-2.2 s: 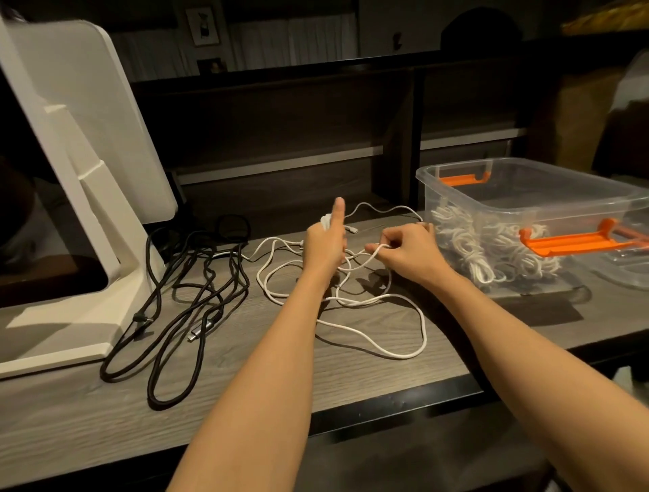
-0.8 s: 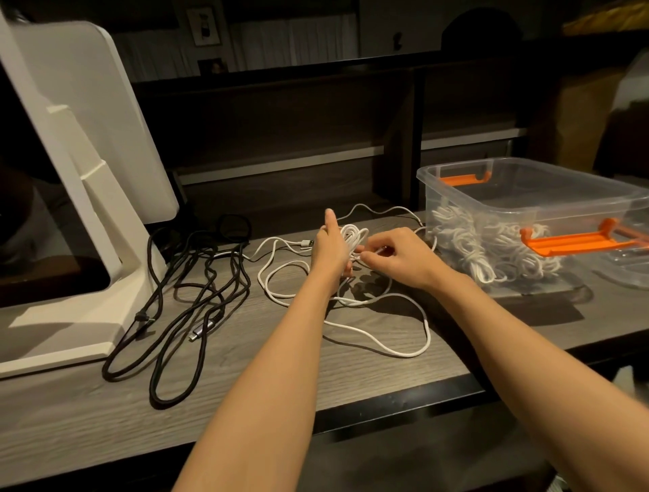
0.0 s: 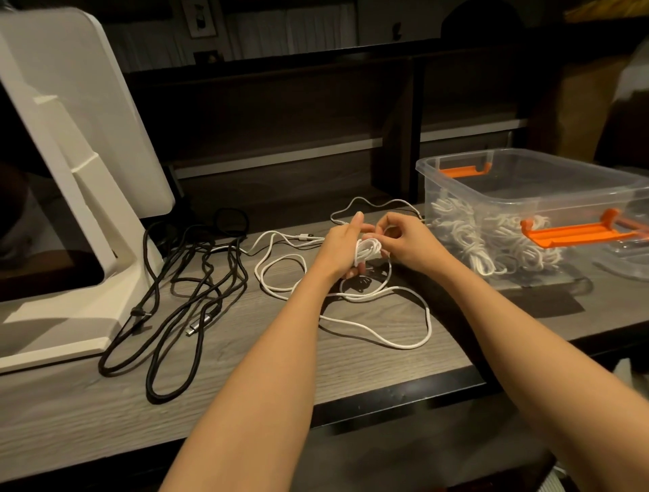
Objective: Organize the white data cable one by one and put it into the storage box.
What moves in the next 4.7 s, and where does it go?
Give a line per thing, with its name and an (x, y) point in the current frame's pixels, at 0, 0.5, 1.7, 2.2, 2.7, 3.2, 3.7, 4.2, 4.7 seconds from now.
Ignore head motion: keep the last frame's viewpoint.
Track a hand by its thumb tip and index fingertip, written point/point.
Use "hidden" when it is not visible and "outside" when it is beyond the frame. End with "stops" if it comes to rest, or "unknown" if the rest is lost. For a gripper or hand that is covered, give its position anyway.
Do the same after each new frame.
white data cable: (367, 250) (353, 236) (352, 239) (365, 252) (366, 245) (361, 242) (352, 253) (355, 244) (368, 240)
left hand: (358, 214)/(375, 230) (345, 208)/(351, 227) (340, 209)/(340, 225) (365, 226)/(372, 228) (386, 224)/(379, 227) (363, 222)/(370, 238) (359, 220)/(372, 244) (359, 218)/(366, 233) (374, 228)/(373, 226)
right hand: (362, 234)/(372, 239) (358, 253)/(358, 266) (352, 254)/(348, 266) (365, 227)/(367, 239) (373, 227)/(378, 246) (364, 245)/(368, 262) (360, 245)/(356, 242) (360, 239)/(359, 252) (368, 241)/(371, 252)

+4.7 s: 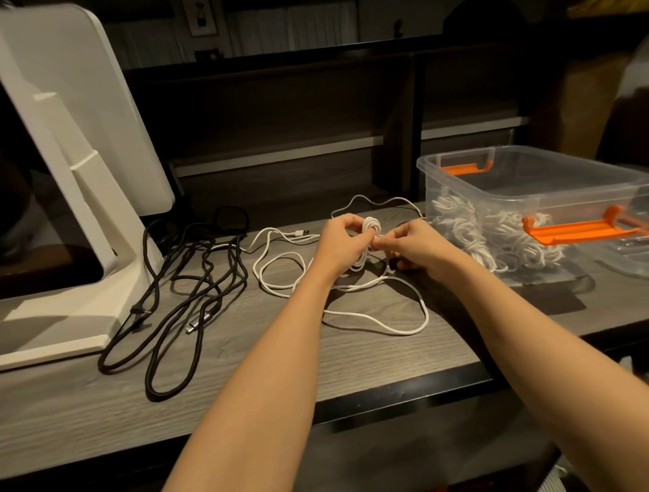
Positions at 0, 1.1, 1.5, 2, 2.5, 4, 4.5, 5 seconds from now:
white data cable: (368, 238) (379, 246) (375, 245) (379, 236) (391, 221) hidden hidden hidden
left hand: (374, 226)/(373, 224) (371, 233)/(374, 230) (366, 234)/(371, 235) (363, 227)/(362, 226) (374, 215)/(377, 213) (440, 154)/(445, 158) (371, 200)/(379, 210) (350, 226)/(359, 232)
right hand: (368, 239)/(371, 250) (379, 227)/(382, 238) (380, 228)/(374, 222) (384, 222)/(379, 223) (377, 219)/(400, 202) (468, 147)/(463, 160) (394, 179)/(391, 193) (373, 222)/(371, 227)

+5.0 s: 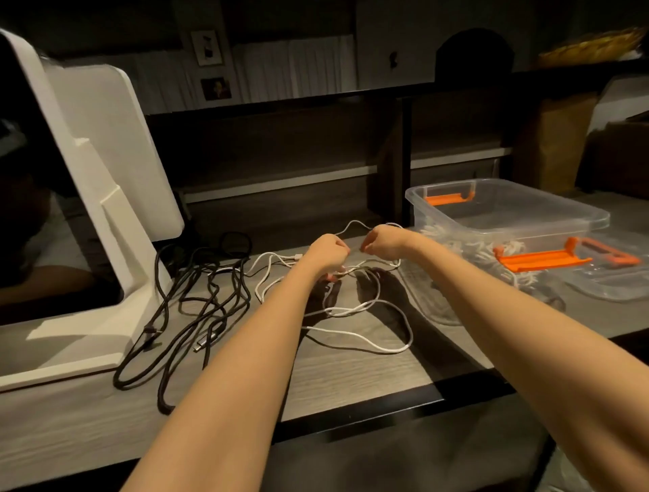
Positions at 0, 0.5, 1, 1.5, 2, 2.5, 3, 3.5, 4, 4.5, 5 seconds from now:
white data cable: (371, 227) (371, 227) (371, 227) (371, 227) (350, 219) (353, 221) (345, 230) (344, 231) (338, 249) (339, 248) (343, 241)
left hand: (345, 251)/(352, 257) (344, 260)/(350, 259) (336, 257)/(326, 249) (340, 260)/(333, 242) (332, 250)/(327, 239) (351, 245)/(348, 260) (337, 227)/(357, 242) (339, 232)/(355, 241) (319, 223)/(334, 232) (336, 231)/(351, 253) (354, 235)/(353, 257)
right hand: (365, 248)/(364, 252) (368, 257)/(383, 246) (381, 248)/(379, 248) (374, 271)/(371, 262) (366, 257)/(359, 226) (371, 255)/(362, 203) (361, 234)/(360, 226) (364, 226)/(364, 216) (368, 254)/(364, 252) (353, 244)/(351, 234) (362, 239)/(360, 240)

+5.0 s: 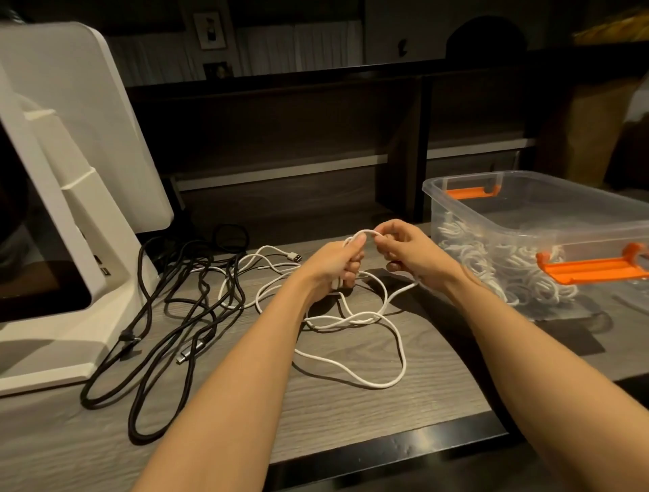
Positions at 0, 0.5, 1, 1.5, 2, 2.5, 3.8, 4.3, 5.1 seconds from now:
white data cable: (355, 240) (343, 242) (333, 254) (361, 259) (354, 254) (343, 239) (364, 266) (353, 249) (324, 255)
left hand: (364, 232)/(363, 257) (331, 213)/(354, 207) (315, 215)/(336, 236) (357, 222)/(368, 267) (349, 218)/(352, 248) (333, 217)/(354, 228) (367, 227)/(372, 272) (365, 224)/(363, 252) (302, 215)/(325, 233)
right hand: (373, 237)/(370, 238) (380, 252)/(379, 257) (375, 225)/(388, 245) (374, 236)/(370, 226) (367, 235)/(363, 251) (377, 230)/(371, 239) (377, 239)/(383, 245) (372, 233)/(371, 249) (395, 227)/(397, 237)

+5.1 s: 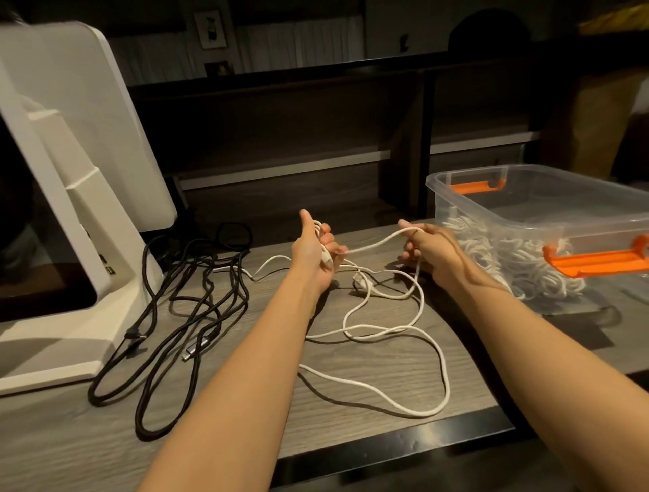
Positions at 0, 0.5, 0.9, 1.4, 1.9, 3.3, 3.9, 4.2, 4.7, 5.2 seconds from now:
white data cable: (328, 252) (366, 256) (370, 254) (364, 245) (356, 253) (348, 260) (372, 262) (358, 246) (352, 263) (358, 274)
left hand: (305, 211)/(328, 230) (361, 216)/(373, 264) (377, 213)/(377, 262) (348, 208)/(384, 256) (334, 216)/(343, 234) (330, 226)/(335, 240) (359, 224)/(371, 242) (344, 214)/(344, 229) (344, 227)/(343, 238) (352, 237)/(356, 261)
right hand: (399, 222)/(400, 233) (375, 224)/(384, 231) (377, 221)/(376, 237) (380, 226)/(387, 244) (350, 267)/(361, 277) (347, 269)/(347, 278) (361, 236)/(376, 260) (359, 254)/(353, 265) (349, 267)/(352, 278) (350, 256)/(357, 246)

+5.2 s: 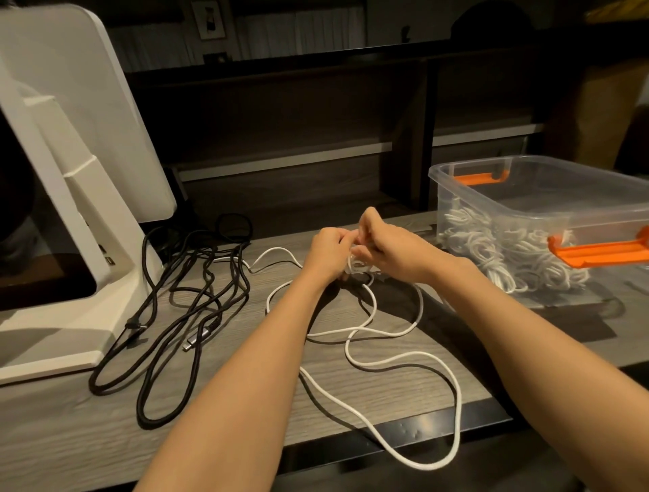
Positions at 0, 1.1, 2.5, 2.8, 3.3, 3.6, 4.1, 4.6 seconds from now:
white data cable: (360, 266) (372, 247) (357, 253) (360, 255) (363, 251) (363, 260) (364, 259) (365, 252)
left hand: (354, 229)/(357, 253) (384, 225)/(386, 233) (358, 239)/(367, 248) (366, 239)/(377, 249) (372, 232)/(374, 239) (378, 229)/(385, 251) (376, 235)/(378, 243) (374, 236)/(376, 233)
right hand: (351, 247)/(359, 237) (382, 223)/(384, 232) (367, 250)/(363, 245) (369, 240)/(367, 243) (368, 247)/(374, 253) (367, 256)/(377, 259) (366, 250)/(377, 259) (372, 243)/(376, 250)

